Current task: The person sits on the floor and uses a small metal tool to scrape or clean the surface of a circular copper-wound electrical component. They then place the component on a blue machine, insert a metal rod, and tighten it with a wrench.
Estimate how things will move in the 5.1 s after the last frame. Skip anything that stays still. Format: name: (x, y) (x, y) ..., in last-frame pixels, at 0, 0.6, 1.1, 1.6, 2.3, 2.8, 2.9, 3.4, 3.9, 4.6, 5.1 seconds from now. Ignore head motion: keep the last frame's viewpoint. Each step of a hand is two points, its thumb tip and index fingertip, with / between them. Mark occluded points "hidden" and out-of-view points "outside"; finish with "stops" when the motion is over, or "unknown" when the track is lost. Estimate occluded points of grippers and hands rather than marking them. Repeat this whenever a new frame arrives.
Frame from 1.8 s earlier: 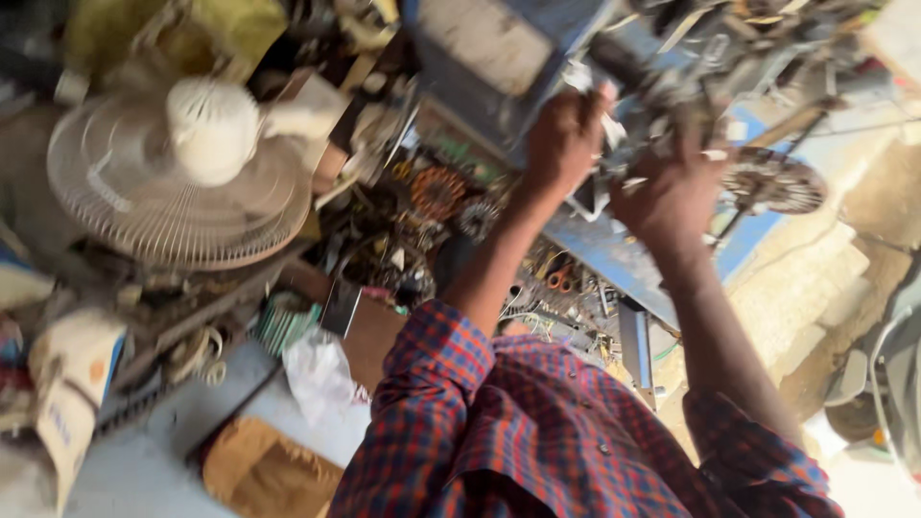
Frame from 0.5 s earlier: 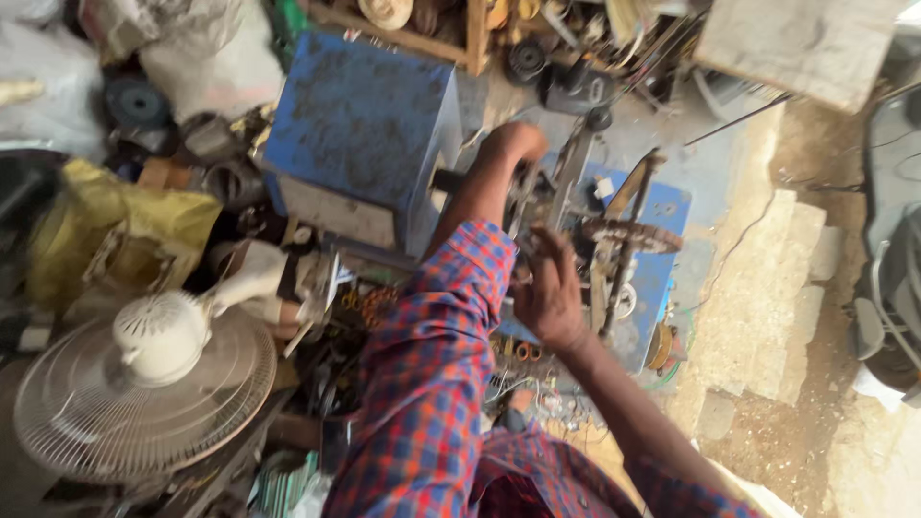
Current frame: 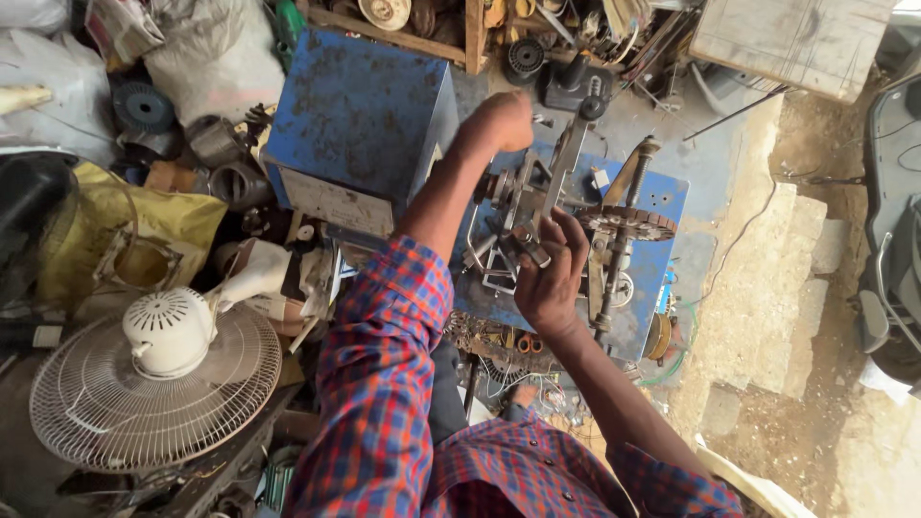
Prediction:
triangular metal guide bracket: hidden hidden hidden (535, 144) (348, 144) (331, 89) stops
triangular metal guide bracket: (530, 248) (531, 249) (531, 250) (537, 253) (451, 146) (369, 88) stops
triangular metal guide bracket: (498, 269) (498, 269) (498, 269) (498, 269) (498, 269) (498, 269) (498, 269) (498, 269) (494, 257) (480, 329) (454, 428)
left hand: (520, 139)/(514, 132) (507, 169)/(501, 170) (508, 170)/(507, 167) (541, 158)/(543, 145) (354, 138)/(339, 126) (343, 194)/(343, 191) (419, 256)/(412, 244) (500, 272)/(471, 247) (498, 259)/(489, 258) (486, 300)/(484, 301) (497, 341)/(495, 316)
right hand: (530, 252)/(543, 240) (529, 252)/(543, 235) (528, 253)/(545, 240) (531, 251)/(544, 241) (445, 160)/(462, 163) (423, 125)/(430, 114) (490, 158)/(493, 147) (588, 254)/(593, 246) (556, 304)/(559, 298) (519, 333)/(521, 305) (508, 337)/(506, 312)

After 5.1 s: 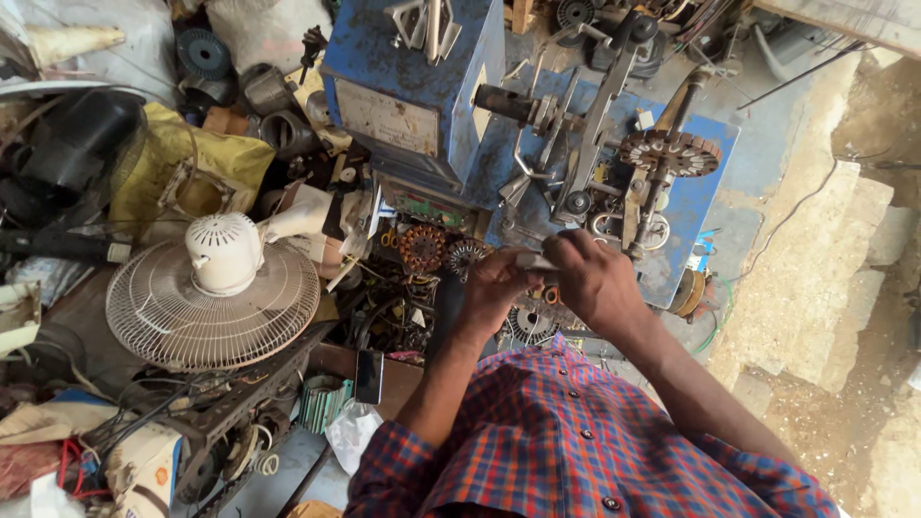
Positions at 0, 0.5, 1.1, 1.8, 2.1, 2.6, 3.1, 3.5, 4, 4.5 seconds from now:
triangular metal guide bracket: (535, 262) (536, 254) (536, 247) (548, 264) (553, 258) (554, 252) (557, 263) (571, 255) (585, 263) (574, 270)
left hand: (537, 281)/(537, 258) (538, 260)/(540, 241) (549, 257)/(545, 233) (554, 265)/(549, 245) (548, 247)/(551, 230) (557, 256)/(553, 228) (551, 256)/(549, 242) (555, 245)/(553, 230) (565, 258)/(563, 237) (547, 244)/(557, 239)
right hand: (550, 273)/(551, 246) (565, 251)/(555, 226) (566, 253)/(561, 221) (581, 247)/(569, 231) (594, 248)/(581, 219) (590, 243)/(577, 214) (592, 245)/(581, 221) (587, 232)/(588, 223) (592, 235)/(588, 220) (595, 242)/(587, 221)

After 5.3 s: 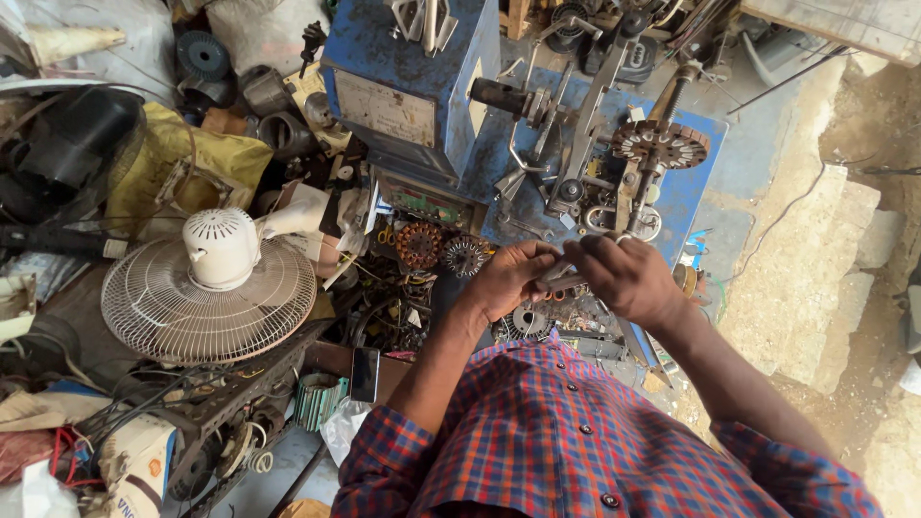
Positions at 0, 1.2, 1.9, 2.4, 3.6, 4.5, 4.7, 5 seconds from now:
triangular metal guide bracket: (563, 273) (593, 241) (585, 237) (563, 254) (557, 130) (555, 127) (553, 130) (551, 133)
left hand: (549, 254)/(560, 260) (572, 261)/(569, 245) (555, 242)/(563, 238) (537, 230)/(551, 239) (534, 156)/(533, 149) (531, 160)/(531, 156) (526, 160)/(525, 156) (527, 150)/(523, 157)
right hand: (577, 260)/(566, 244) (599, 236)/(599, 227) (607, 223)/(605, 211) (579, 242)/(576, 216) (557, 155)/(563, 135) (550, 154)/(562, 140) stops

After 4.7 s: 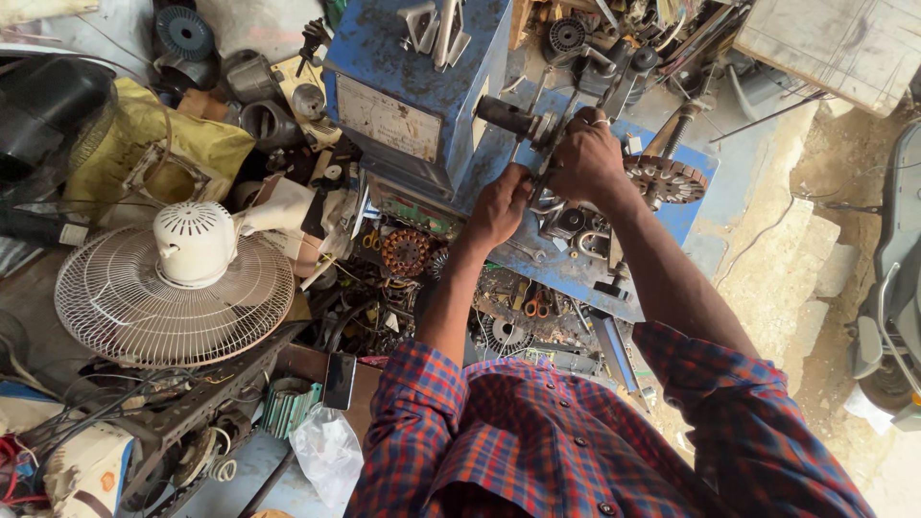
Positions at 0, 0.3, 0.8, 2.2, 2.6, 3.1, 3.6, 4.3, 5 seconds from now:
triangular metal guide bracket: hidden hidden hidden (502, 206) (514, 212) (629, 69) (602, 94) (598, 103) (614, 89)
left hand: (525, 184)/(524, 179) (527, 174)/(522, 180) (529, 169)/(525, 180) (506, 212)/(489, 203) (506, 218)/(500, 210) (601, 83)/(593, 78) (588, 96)/(587, 91) (585, 107)/(585, 102) (588, 106)/(584, 100)
right hand: (548, 182)/(561, 171) (551, 182)/(561, 169) (553, 177)/(556, 165) (580, 170)/(578, 153) (576, 169)/(577, 160) (577, 163)/(577, 165) (581, 171)/(558, 144) (584, 164)/(580, 139) (592, 174)/(592, 130)

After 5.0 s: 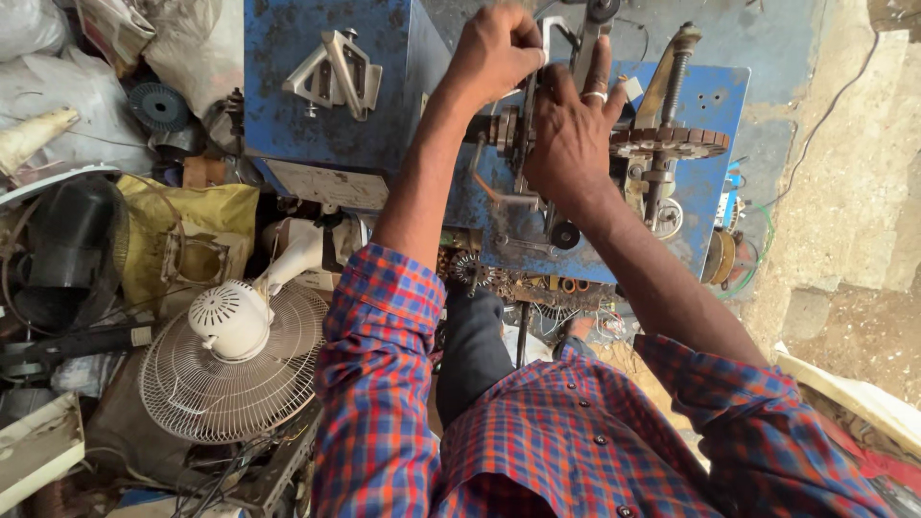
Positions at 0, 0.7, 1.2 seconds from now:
triangular metal guide bracket: (547, 40) (536, 67) hidden
left hand: (536, 55)/(531, 47) (522, 63)/(510, 70) (542, 133)/(564, 78)
right hand: (552, 143)/(543, 89) (544, 141)/(538, 113) (718, 153)/(771, 116)

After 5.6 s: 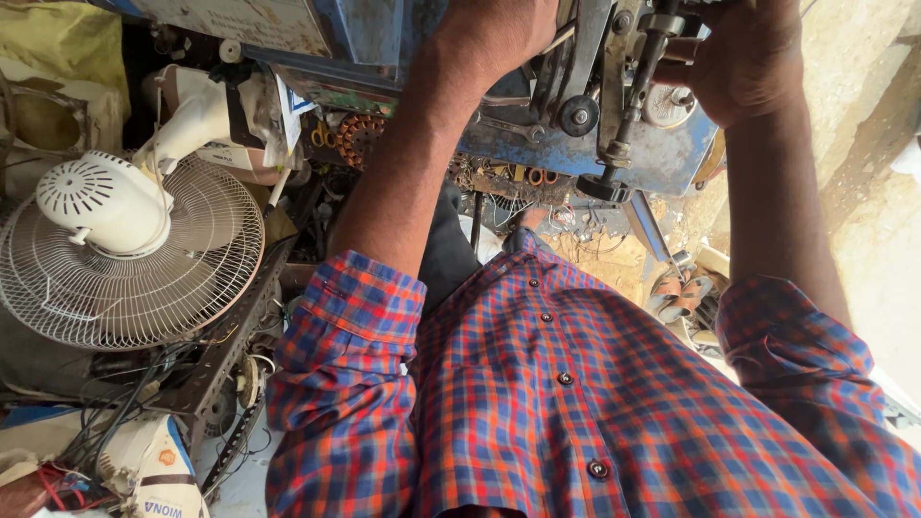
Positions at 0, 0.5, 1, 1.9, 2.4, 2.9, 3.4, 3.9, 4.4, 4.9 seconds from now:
small steel wrench: hidden hidden hidden (503, 162) (503, 162) (514, 152) (389, 78) outside (439, 35) (455, 19)
right hand: outside outside (572, 31)/outside (547, 5)/outside outside outside outside outside outside outside

